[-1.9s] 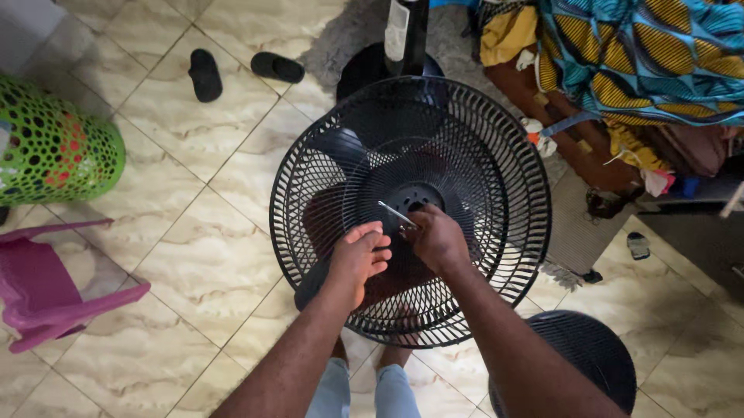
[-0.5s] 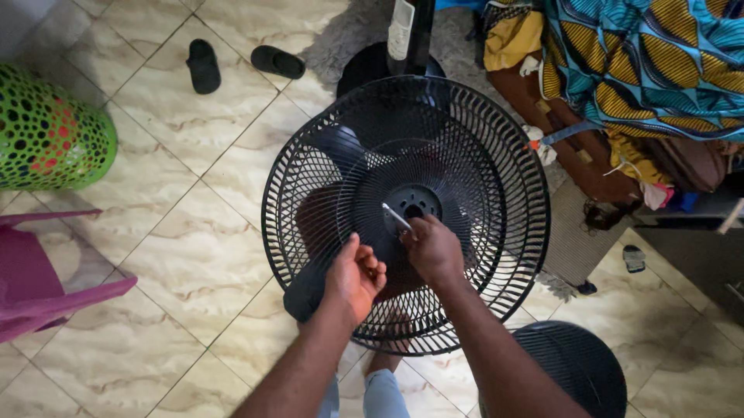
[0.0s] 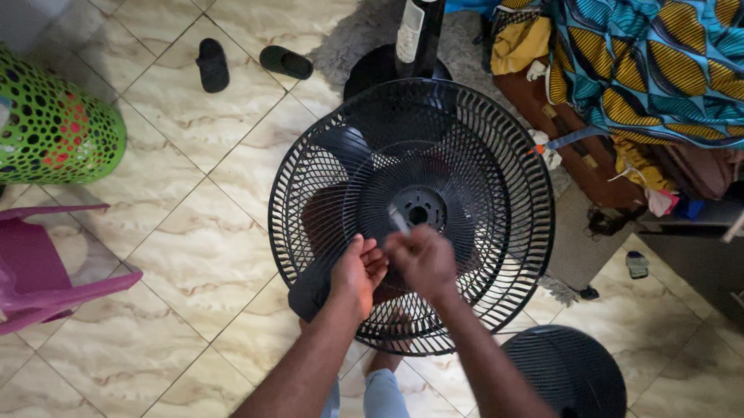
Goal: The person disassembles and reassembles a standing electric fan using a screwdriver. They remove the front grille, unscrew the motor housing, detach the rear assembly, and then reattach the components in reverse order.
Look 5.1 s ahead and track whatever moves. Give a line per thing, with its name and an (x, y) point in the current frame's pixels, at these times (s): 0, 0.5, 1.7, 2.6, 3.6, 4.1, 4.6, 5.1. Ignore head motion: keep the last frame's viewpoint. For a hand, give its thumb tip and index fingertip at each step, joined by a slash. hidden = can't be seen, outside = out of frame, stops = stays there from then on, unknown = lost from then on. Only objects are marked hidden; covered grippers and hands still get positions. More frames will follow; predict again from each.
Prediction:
slim metal screwdriver: (402, 225) (420, 227) (378, 268) (399, 219) (414, 215) (419, 237) (419, 222) (421, 224)
left hand: (356, 239)/(370, 248) (354, 232)/(359, 255) (354, 230)/(358, 251) (342, 242)/(352, 254) (354, 241)/(360, 257) (351, 228)/(354, 251) (356, 240)/(360, 262) (349, 246)/(355, 267)
right hand: (390, 245)/(394, 243) (418, 239)/(420, 234) (376, 281)/(380, 272) (391, 235)/(404, 243) (412, 228)/(420, 230) (400, 257)/(401, 256) (409, 240)/(422, 241) (413, 239)/(424, 239)

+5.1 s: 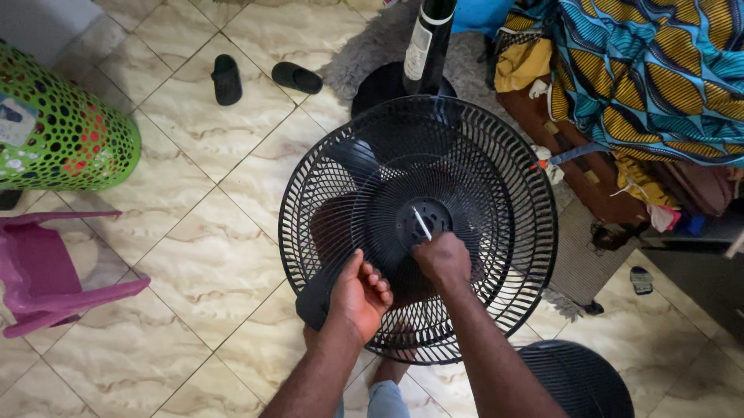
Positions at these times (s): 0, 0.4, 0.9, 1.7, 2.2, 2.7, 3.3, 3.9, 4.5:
bunch of small screws: hidden (372, 289) (369, 290) outside hidden hidden hidden hidden hidden
left hand: (358, 251)/(363, 271) (355, 258)/(375, 263) (350, 260)/(377, 258) outside unknown

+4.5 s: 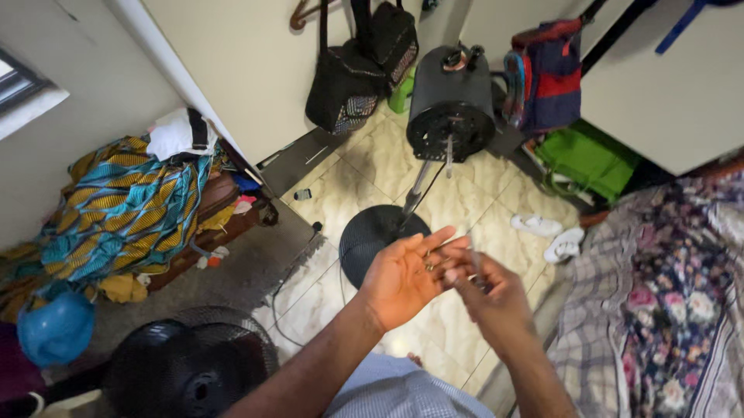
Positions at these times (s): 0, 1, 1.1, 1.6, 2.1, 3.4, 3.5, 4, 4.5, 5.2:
slim metal screwdriver: (477, 269) (474, 262) (489, 245) (514, 202) (543, 131) (515, 93) (518, 88) (522, 114) (521, 113) (510, 91)
bunch of small screws: (428, 264) (402, 242) (401, 234) hidden hidden hidden hidden hidden hidden hidden
left hand: (418, 236)/(454, 231) (401, 225)/(427, 216) (399, 213)/(424, 208) (409, 166)/(423, 157) (437, 114)/(416, 89) (455, 103)/(444, 46) (458, 103)/(445, 46) (472, 67)/(451, 15) (471, 46)/(452, 38) (469, 45)/(450, 40)
right hand: (449, 276)/(447, 255) (444, 254)/(448, 249) (456, 240)/(460, 235) (486, 197)/(486, 193) (511, 135)/(514, 130) (505, 101)/(500, 89) (508, 99)/(501, 91) (489, 117)/(504, 100) (493, 111)/(505, 100) (484, 97)/(498, 82)

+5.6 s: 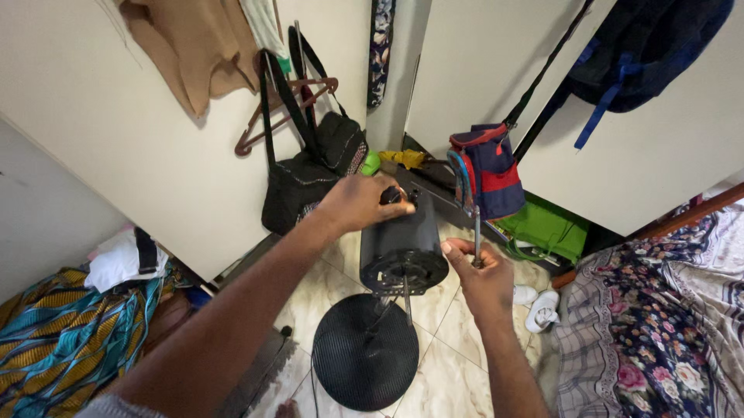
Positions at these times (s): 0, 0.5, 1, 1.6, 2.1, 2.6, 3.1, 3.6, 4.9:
slim metal screwdriver: (478, 247) (462, 255) (458, 253) (467, 280) (451, 284) (454, 271) (454, 253) (456, 250) (414, 329)
black fan motor housing: (401, 242) (399, 245) (396, 248) (389, 257) (389, 257) (390, 252) (397, 242) (396, 244) (403, 243)
left hand: (411, 211)/(394, 193) (359, 237)/(362, 272) (342, 233)/(362, 281) (350, 246)/(374, 273) (351, 256)/(365, 276) (357, 252)/(364, 272) (353, 245)/(376, 269) (349, 244)/(358, 285) (335, 323)/(349, 317)
right hand: (445, 248)/(450, 245) (437, 246)/(438, 249) (431, 246)/(437, 245) (425, 285)/(443, 268) (423, 288)/(431, 279) (424, 278)/(437, 268) (434, 261)/(447, 258) (432, 261)/(446, 256) (397, 348)/(390, 333)

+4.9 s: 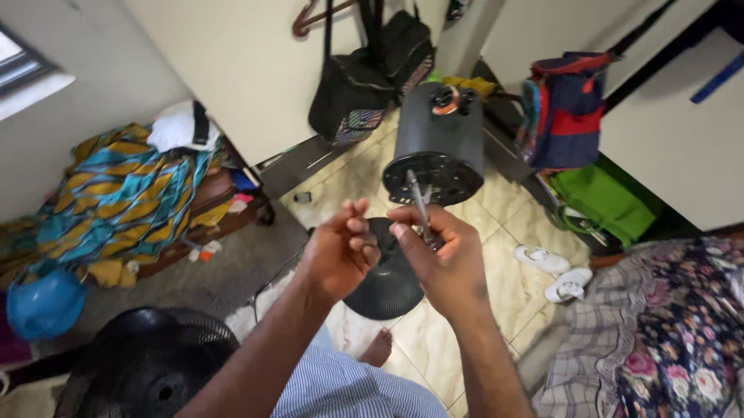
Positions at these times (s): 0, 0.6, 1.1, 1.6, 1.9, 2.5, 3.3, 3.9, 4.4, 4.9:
slim metal screwdriver: (423, 221) (352, 266) (349, 321) (408, 316) (405, 317) (399, 313) (402, 294) (393, 304) (398, 319) (398, 275)
bunch of small screws: hidden (301, 288) (343, 299) (370, 306) (374, 313) (382, 304) hidden hidden hidden hidden
left hand: (348, 206)/(363, 205) (297, 270)/(323, 236) (295, 287)/(324, 278) (368, 284)/(384, 286) (369, 295)/(380, 296) (381, 288)/(389, 292) (390, 269)/(390, 279) (380, 272)/(377, 285) (347, 276)/(345, 283) (345, 252)/(368, 245)
right hand: (400, 233)/(397, 219) (329, 279)/(322, 266) (322, 327)/(322, 317) (391, 314)/(388, 305) (391, 314)/(388, 308) (390, 308)/(388, 304) (397, 298)/(395, 295) (382, 306)/(381, 300) (379, 312)/(378, 302) (381, 275)/(385, 265)

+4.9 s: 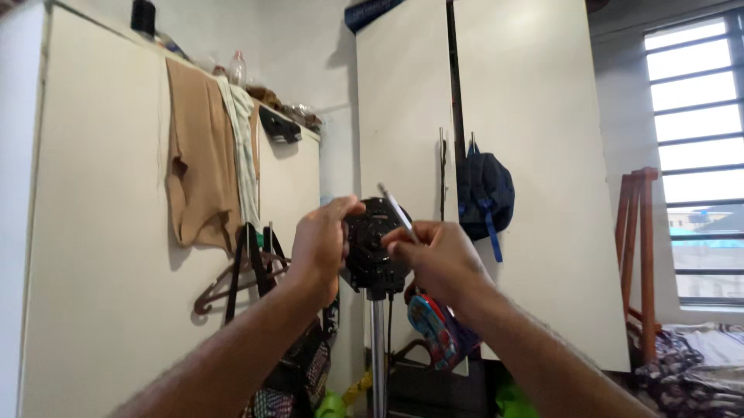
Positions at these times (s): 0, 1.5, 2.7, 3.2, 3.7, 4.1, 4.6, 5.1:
slim metal screwdriver: (409, 229) (428, 222) (424, 214) (426, 212) (434, 218) (421, 212) (420, 213) (408, 194)
left hand: (348, 204)/(366, 213) (341, 200)/(343, 259) (337, 201)/(323, 248) (337, 206)/(327, 248) (344, 241)/(334, 264) (342, 229)/(338, 252) (340, 217)/(324, 251) (342, 212)/(327, 248)
right hand: (394, 250)/(391, 253) (404, 216)/(412, 235) (400, 224)/(406, 225) (401, 226)/(404, 220) (408, 227)/(406, 221) (407, 227)/(411, 223) (406, 224)/(414, 226) (393, 208)/(401, 209)

